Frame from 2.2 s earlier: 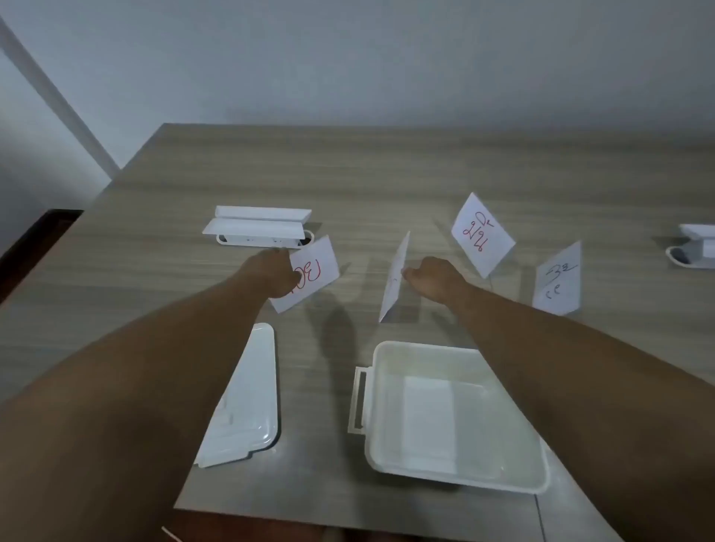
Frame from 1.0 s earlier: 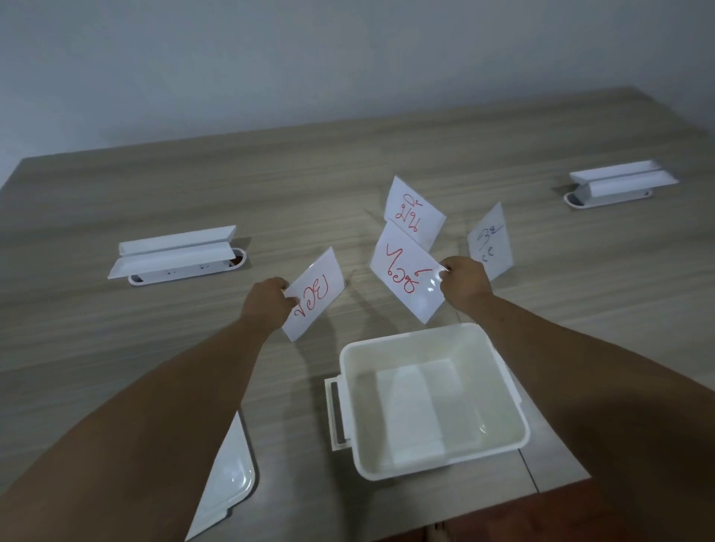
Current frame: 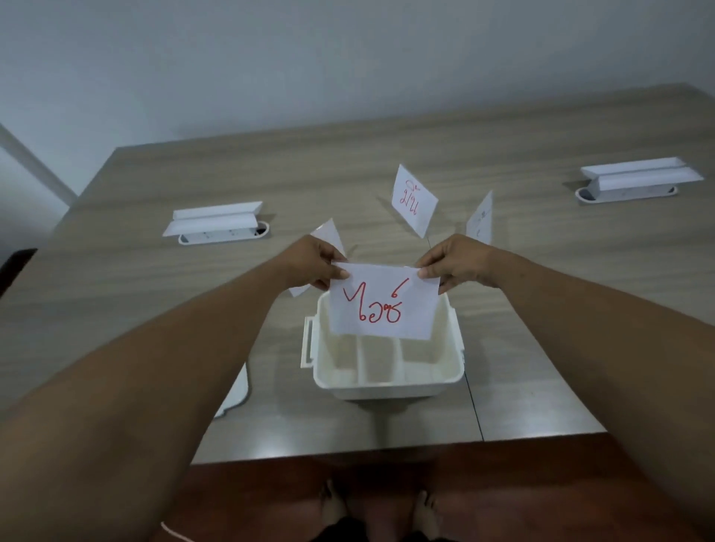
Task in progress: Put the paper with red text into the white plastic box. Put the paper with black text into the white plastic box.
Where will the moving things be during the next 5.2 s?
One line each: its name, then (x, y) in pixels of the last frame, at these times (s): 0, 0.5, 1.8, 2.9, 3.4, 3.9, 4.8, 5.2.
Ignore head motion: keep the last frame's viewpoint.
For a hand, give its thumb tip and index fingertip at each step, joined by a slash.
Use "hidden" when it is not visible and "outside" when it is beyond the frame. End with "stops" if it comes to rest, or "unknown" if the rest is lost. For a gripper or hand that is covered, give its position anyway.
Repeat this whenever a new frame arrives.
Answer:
white card with red text ไอซ์: (383, 302) (390, 370) hidden hidden hidden (393, 381) hidden hidden
white card with red text จอย: (325, 237) (325, 237) (299, 245) (392, 283) (395, 368) (394, 368) hidden hidden
left hand: (345, 278)/(343, 269) (346, 369)/(349, 361) (289, 261)/(290, 263) (356, 260)/(354, 256) (349, 351)/(349, 350) (343, 364)/(348, 369) (432, 216)/(434, 223) (449, 214)/(452, 207)
right hand: (421, 278)/(417, 273) (426, 356)/(419, 351) (345, 248)/(339, 219) (431, 268)/(433, 269) (435, 346)/(430, 348) (445, 354)/(427, 360) (498, 236)/(507, 234) (499, 245)/(497, 249)

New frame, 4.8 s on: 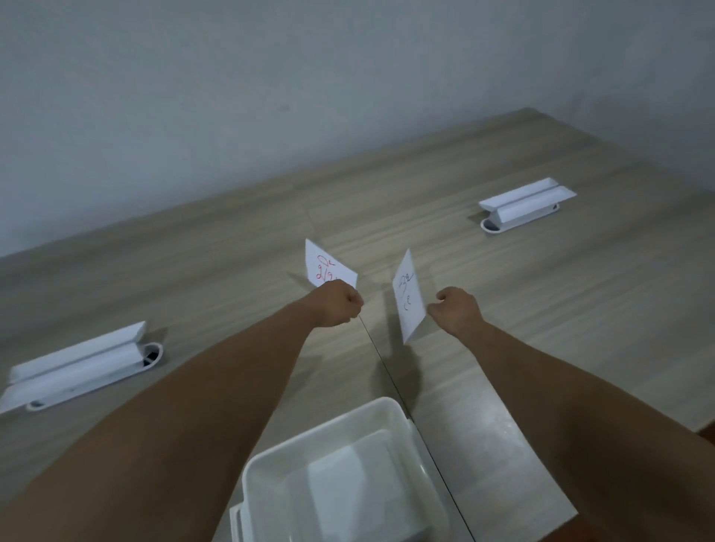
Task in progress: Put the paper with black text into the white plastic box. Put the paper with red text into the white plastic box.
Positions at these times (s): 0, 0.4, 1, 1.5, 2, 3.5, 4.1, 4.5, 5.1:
white card with black text: (409, 295) (409, 297) (424, 316) (367, 376) (330, 519) hidden hidden hidden hidden
white plastic box: (341, 481) (341, 481) (341, 481) (341, 481) (341, 481) (329, 453) (315, 390) stops
left hand: (357, 306)/(360, 310) (374, 292)/(374, 278) (394, 297)/(383, 294) (312, 360)/(308, 366) (274, 510)/(269, 508) (239, 465)/(238, 473) (244, 396)/(242, 404) (231, 347)/(233, 364) (265, 311)/(254, 302)
right hand: (431, 307)/(439, 298) (434, 310)/(432, 313) (474, 307)/(466, 304) (411, 338)/(404, 327) (368, 460)/(368, 450) (403, 423)/(406, 423) (372, 354)/(379, 361) (369, 308)/(373, 313) (346, 278)/(344, 278)

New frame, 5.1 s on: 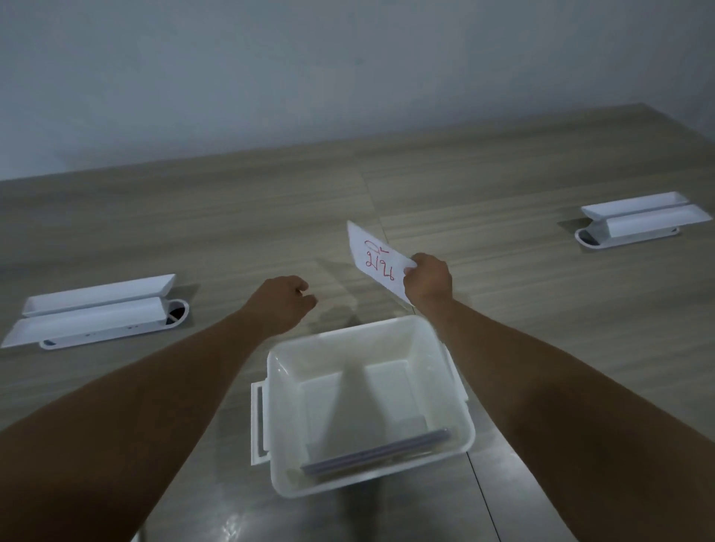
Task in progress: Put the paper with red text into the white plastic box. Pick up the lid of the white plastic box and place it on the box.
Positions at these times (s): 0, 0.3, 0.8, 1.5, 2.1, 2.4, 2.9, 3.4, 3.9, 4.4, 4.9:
white card with red text มิ้น: (380, 262) (364, 250) (379, 357) (370, 433) hidden hidden hidden hidden hidden hidden hidden
white plastic lid: outside outside outside outside outside outside outside outside (88, 475) (290, 375) (399, 352)
left hand: (314, 292)/(301, 278) (314, 246)/(287, 210) (325, 351)/(307, 354) (321, 430)/(302, 458) (220, 413)/(223, 425) (67, 465)/(79, 475) outside outside outside (44, 313)/(144, 288) (219, 290)/(256, 319)
right hand: (415, 270)/(410, 269) (414, 241)/(405, 242) (437, 327)/(433, 327) (419, 408)/(422, 422) (359, 374)/(377, 389) (250, 410)/(262, 420) (136, 532)/(151, 504) outside (199, 449)/(177, 496) (403, 401)/(390, 417) (550, 303)/(488, 333)

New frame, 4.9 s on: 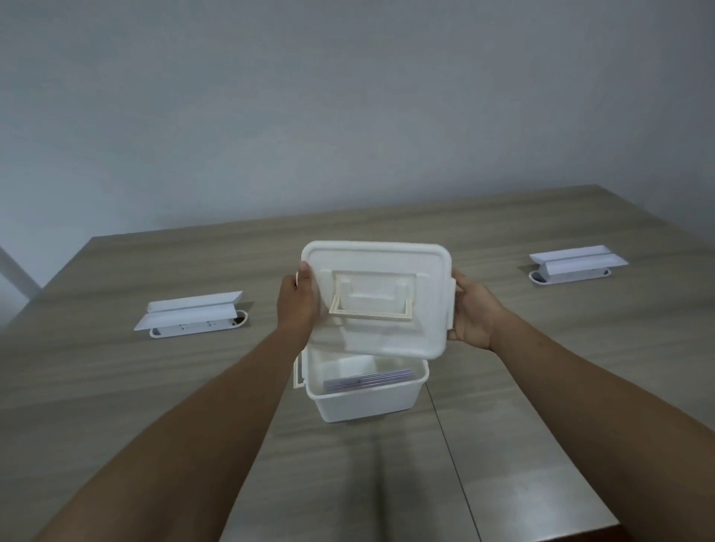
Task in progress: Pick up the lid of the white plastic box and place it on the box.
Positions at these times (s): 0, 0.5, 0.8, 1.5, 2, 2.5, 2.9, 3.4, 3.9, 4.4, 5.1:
white plastic box: (364, 382) (364, 382) (364, 382) (364, 382) (364, 382) (364, 382) (364, 382) (364, 382) (358, 393) (337, 367) (330, 355)
white plastic lid: (377, 300) (365, 326) (367, 348) (365, 362) (367, 362) (367, 364) (366, 365) (366, 365) (361, 364) (339, 342) (338, 332)
left hand: (299, 262)/(309, 286) (305, 329)/(306, 343) (312, 343)/(303, 351) (315, 352)/(303, 339) (340, 351)/(311, 331) (328, 338)/(316, 361) (327, 339)/(312, 357) (326, 337)/(300, 353) (326, 338)/(303, 352) (306, 322)/(283, 337) (305, 314)/(280, 320)
right hand: (444, 274)/(419, 292) (417, 314)/(413, 299) (417, 326)/(417, 332) (409, 341)/(414, 329) (385, 346)/(406, 334) (384, 333)/(397, 346) (382, 334)/(392, 348) (386, 330)/(400, 344) (397, 328)/(414, 336) (363, 323)/(391, 311) (359, 314)/(387, 298)

